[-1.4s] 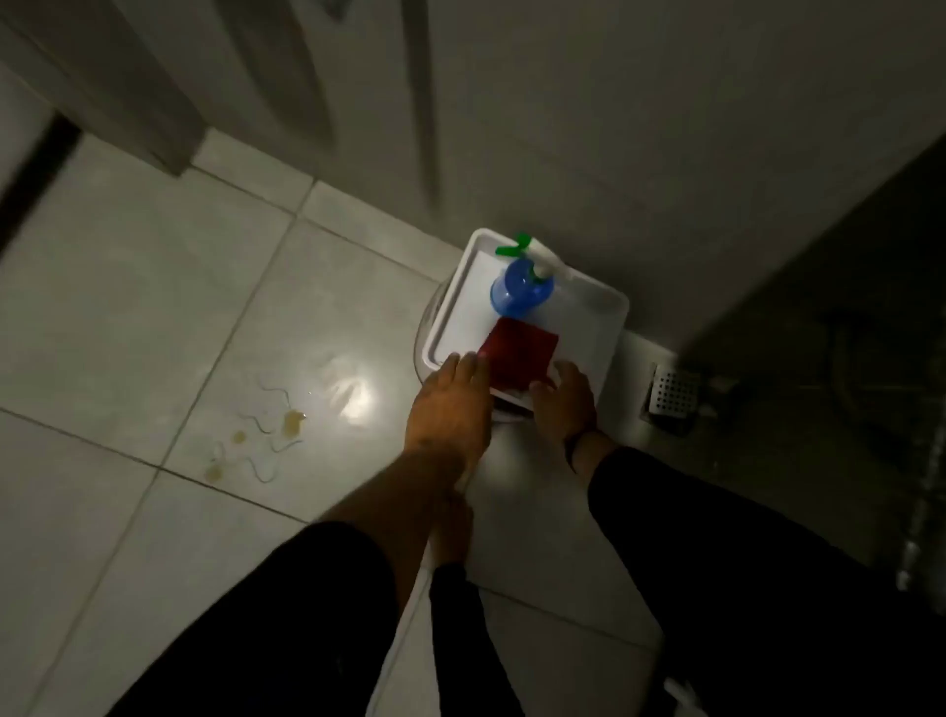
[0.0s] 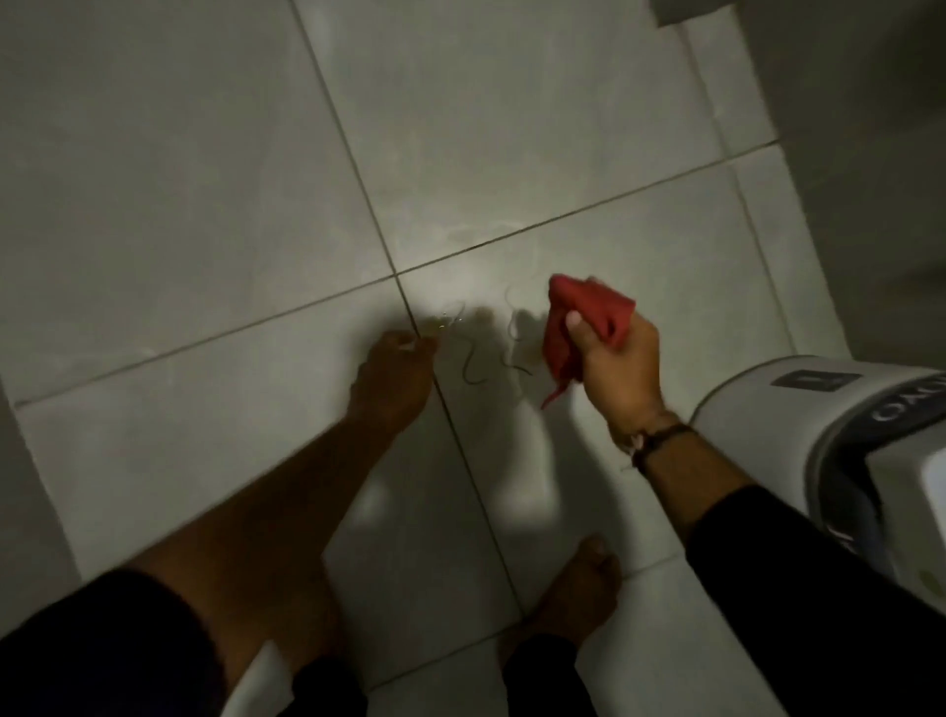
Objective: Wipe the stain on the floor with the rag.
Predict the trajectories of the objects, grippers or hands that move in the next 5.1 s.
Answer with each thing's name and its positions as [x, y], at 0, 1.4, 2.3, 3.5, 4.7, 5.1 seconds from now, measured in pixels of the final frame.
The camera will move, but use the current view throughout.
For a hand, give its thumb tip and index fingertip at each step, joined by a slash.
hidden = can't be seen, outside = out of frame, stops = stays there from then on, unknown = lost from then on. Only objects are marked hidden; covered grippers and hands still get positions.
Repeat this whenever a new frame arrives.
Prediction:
red rag: [582, 325] [516, 305] [527, 238] [544, 254] [584, 324] [472, 416]
left hand: [435, 330]/[429, 338] [373, 350]/[352, 310] [372, 350]/[351, 312] [370, 352]/[351, 311] [369, 350]/[350, 311] [387, 358]/[365, 330]
right hand: [573, 321]/[591, 292] [488, 338]/[502, 284] [490, 272]/[505, 224] [535, 276]/[552, 238] [548, 335]/[575, 300] [466, 430]/[466, 402]

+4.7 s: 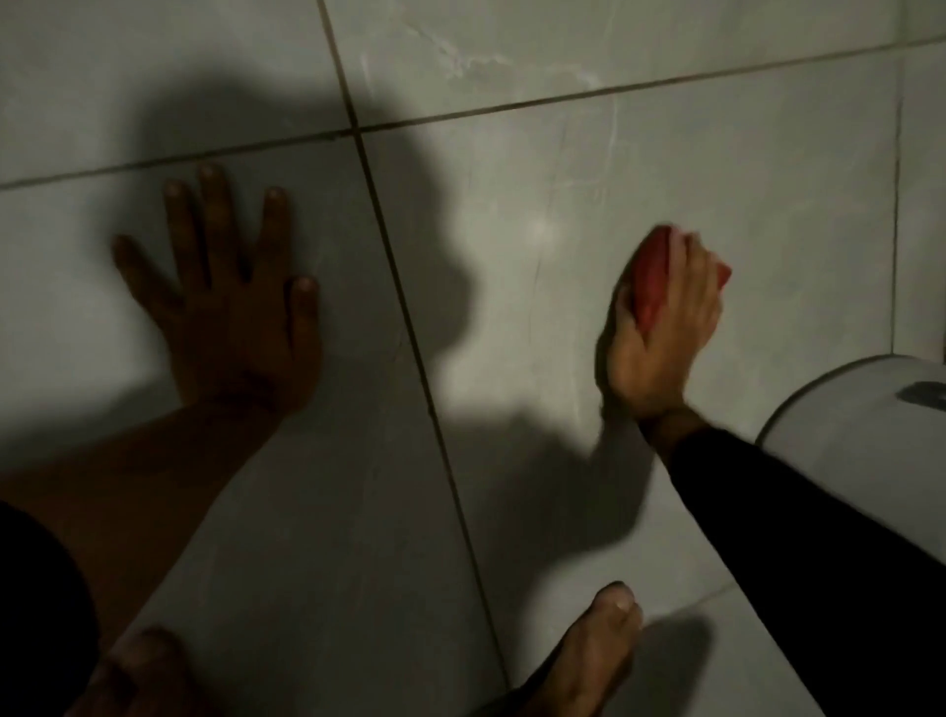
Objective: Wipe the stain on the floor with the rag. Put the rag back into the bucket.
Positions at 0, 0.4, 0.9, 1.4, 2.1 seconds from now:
red rag: [671, 278] [488, 421] outside outside outside
left hand: [295, 277]/[259, 192] [334, 297]/[290, 235] unknown
right hand: [611, 289]/[659, 237] [477, 447]/[476, 393] outside outside outside

